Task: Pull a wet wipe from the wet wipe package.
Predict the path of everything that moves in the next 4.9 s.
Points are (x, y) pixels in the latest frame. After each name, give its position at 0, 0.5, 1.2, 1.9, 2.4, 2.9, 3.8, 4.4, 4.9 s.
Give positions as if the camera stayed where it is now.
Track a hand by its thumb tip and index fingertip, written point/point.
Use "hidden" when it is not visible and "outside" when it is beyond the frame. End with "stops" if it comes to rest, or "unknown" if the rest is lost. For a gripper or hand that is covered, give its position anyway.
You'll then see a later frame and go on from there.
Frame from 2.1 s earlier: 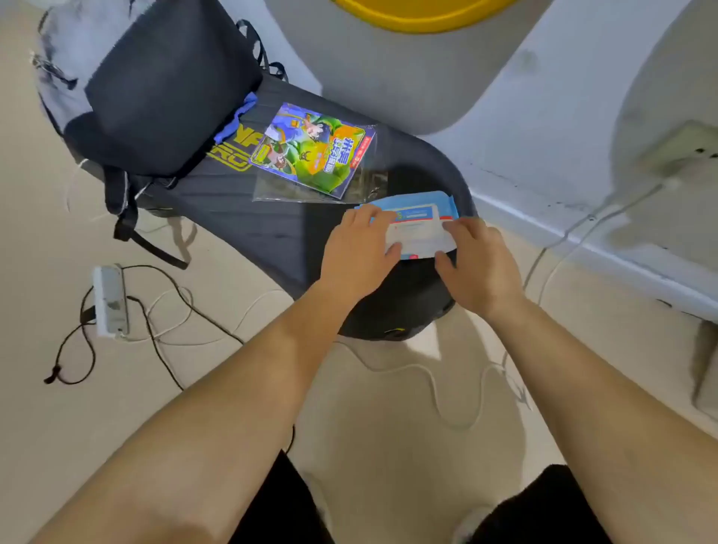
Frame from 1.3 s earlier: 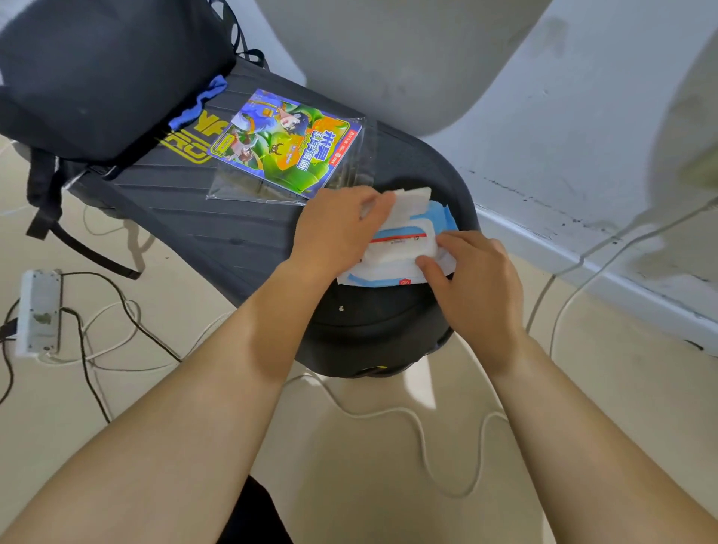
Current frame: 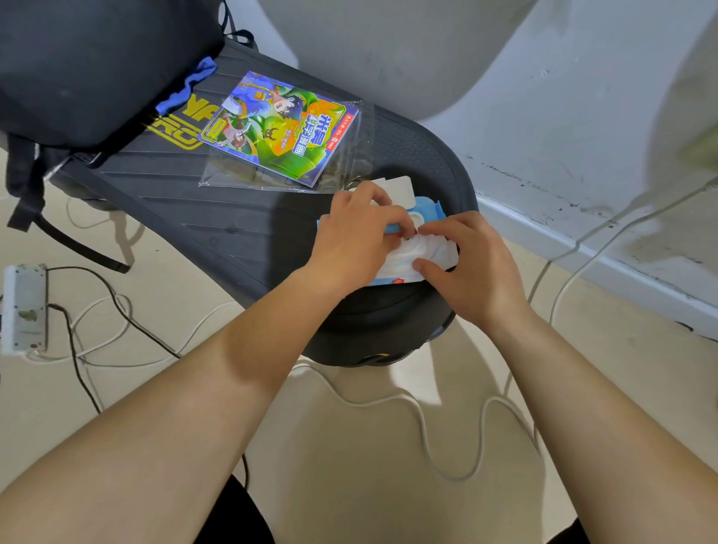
blue and white wet wipe package: (398, 245) (399, 245) (398, 245) (397, 245) (396, 246) (397, 246) (375, 243) (376, 246) (370, 247)
left hand: (401, 232)/(413, 230) (403, 235)/(415, 233) (401, 238)/(414, 230) (403, 237)/(414, 232) (403, 229)/(411, 227) (410, 230)/(412, 229) (355, 240)/(354, 217) (362, 245)/(362, 229) (356, 250)/(358, 231)
right hand: (415, 257)/(423, 224) (425, 262)/(429, 231) (425, 263)/(430, 232) (424, 265)/(429, 232) (426, 259)/(430, 231) (427, 262)/(431, 235) (392, 238)/(394, 219) (396, 229)/(386, 222) (387, 229)/(384, 228)

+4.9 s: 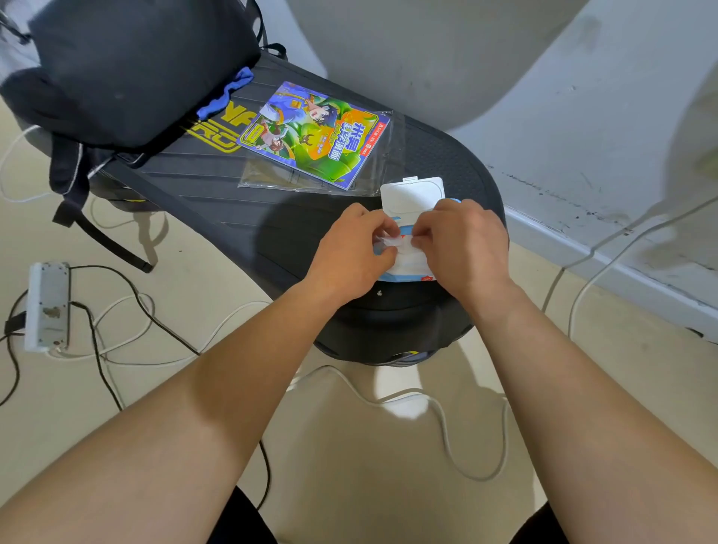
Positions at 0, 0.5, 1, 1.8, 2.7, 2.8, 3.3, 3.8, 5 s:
blue and white wet wipe package: (406, 247) (404, 247) (409, 244) (413, 245) (419, 250) (419, 254) (420, 252) (432, 243) (429, 237)
white wet wipe: hidden hidden hidden hidden (420, 229) (427, 221) (435, 220) (443, 210) (521, 198)
left hand: (393, 249)/(396, 231) (393, 250)/(396, 232) (414, 246)/(395, 232) (416, 243)/(410, 215) (411, 235)/(409, 224) (411, 239)/(408, 228) (410, 237)/(403, 223) (434, 239)/(401, 216) (417, 243)/(414, 193)
right hand: (423, 230)/(419, 229) (418, 233)/(416, 232) (433, 238)/(426, 237) (433, 228)/(424, 232) (430, 218)/(428, 218) (444, 203)/(442, 206) (454, 198)/(452, 199) (465, 193)/(463, 193) (548, 153)/(545, 163)

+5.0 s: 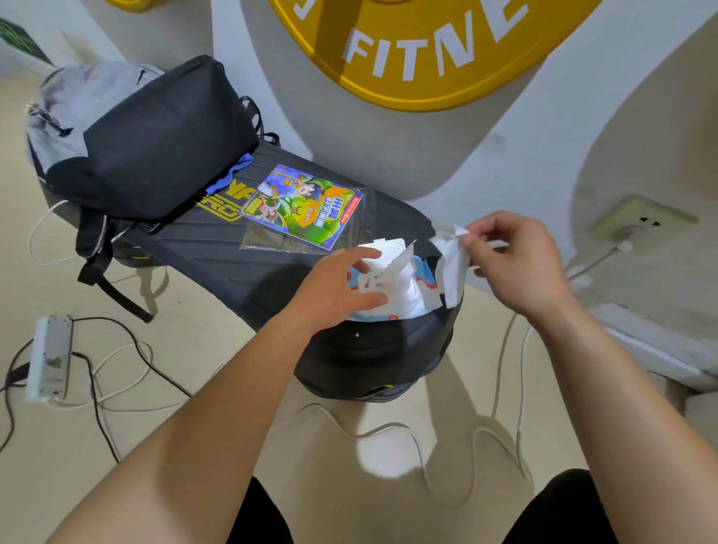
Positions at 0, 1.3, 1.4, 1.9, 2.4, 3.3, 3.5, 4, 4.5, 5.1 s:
blue and white wet wipe package: (393, 289) (381, 291) (385, 292) (384, 290) (368, 296) stops
white wet wipe: (451, 264) hidden hidden hidden (344, 271) (345, 265) (339, 265) (344, 275) (339, 268) (333, 260)
left hand: (384, 295)/(380, 257) (356, 277)/(364, 273) (370, 280)/(366, 269) (373, 269)/(368, 268) (358, 272)/(362, 273) (362, 264)/(365, 266) (355, 263)/(359, 265) (360, 272)/(362, 271) (344, 266)/(340, 269) (342, 262)/(343, 252)
right hand: (465, 234)/(463, 241) (408, 275)/(400, 270) (415, 277)/(405, 273) (406, 275)/(395, 272) (377, 295)/(376, 280) (376, 281)/(368, 280) (382, 289)/(375, 272) (377, 286)/(376, 277) (386, 282)/(389, 282) (380, 282)/(390, 256)

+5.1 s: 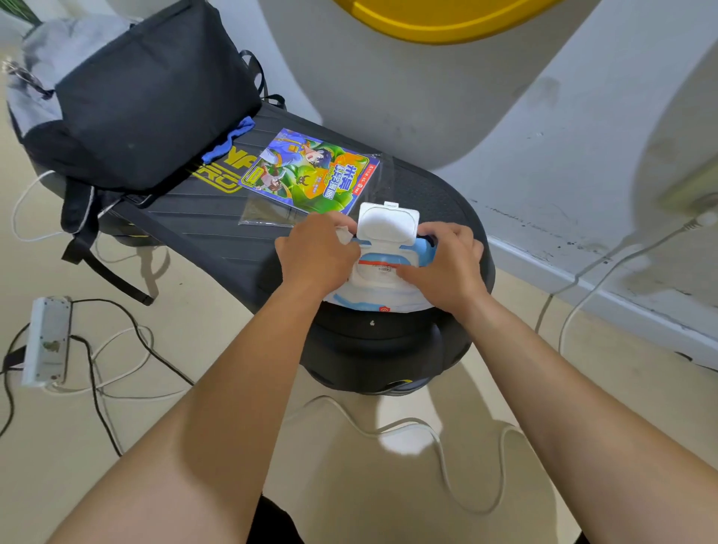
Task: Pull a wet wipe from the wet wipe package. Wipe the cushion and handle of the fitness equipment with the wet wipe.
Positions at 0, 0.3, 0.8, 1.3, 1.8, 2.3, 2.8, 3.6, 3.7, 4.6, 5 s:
blue and white wet wipe package: (381, 276) (381, 274) (379, 273) (473, 202) stops
white wet wipe: (344, 236) (331, 265) (343, 239) hidden hidden hidden hidden hidden hidden hidden hidden
left hand: (355, 237)/(356, 226) (340, 269)/(348, 261) (339, 259)/(363, 248) unknown
right hand: (399, 262)/(412, 232) (407, 313)/(399, 280) (396, 318)/(399, 287) unknown

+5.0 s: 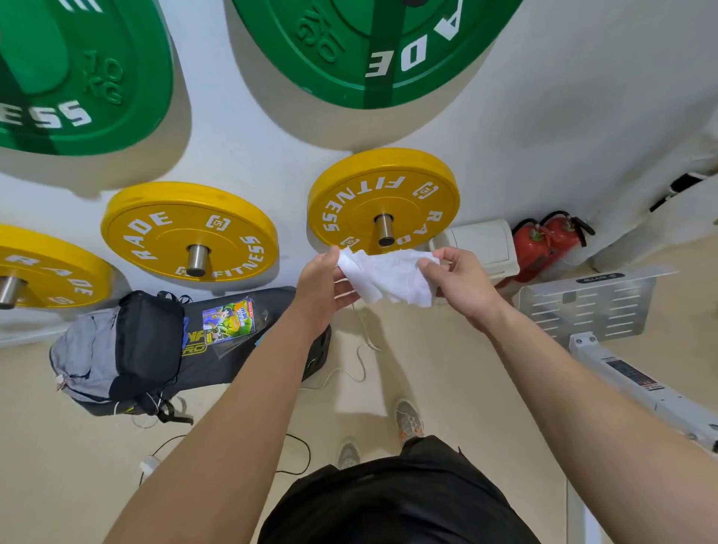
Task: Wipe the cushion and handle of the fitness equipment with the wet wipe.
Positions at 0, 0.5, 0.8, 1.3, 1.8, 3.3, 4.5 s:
white wet wipe: (388, 276) (398, 275) (401, 277) (480, 319) outside outside outside
left hand: (342, 252)/(357, 257) (368, 276)/(366, 268) (394, 280)/(401, 273) (416, 313)/(412, 318) (605, 430)/(594, 424) outside outside
right hand: (420, 259)/(425, 268) (427, 268)/(425, 271) (391, 272)/(396, 268) (481, 317)/(487, 321) outside outside outside

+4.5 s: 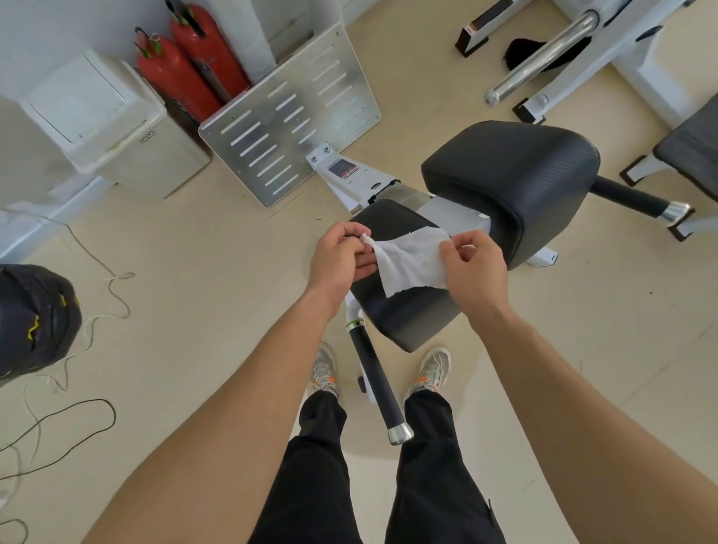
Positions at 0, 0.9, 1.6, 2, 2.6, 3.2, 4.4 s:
white wet wipe: (409, 260) (404, 266) (387, 257) (372, 246) (357, 270) (356, 244) (388, 232)
left hand: (359, 245)/(368, 236) (390, 259)/(371, 227) (374, 275)/(373, 244) (358, 262)/(362, 238) (344, 291)/(347, 261) (341, 261)/(344, 238) (370, 244)/(382, 222)
right hand: (449, 238)/(449, 243) (439, 261)/(443, 231) (401, 275)/(404, 242) (383, 254)/(384, 228) (368, 283)/(366, 254) (368, 248)/(360, 223) (395, 245)/(396, 216)

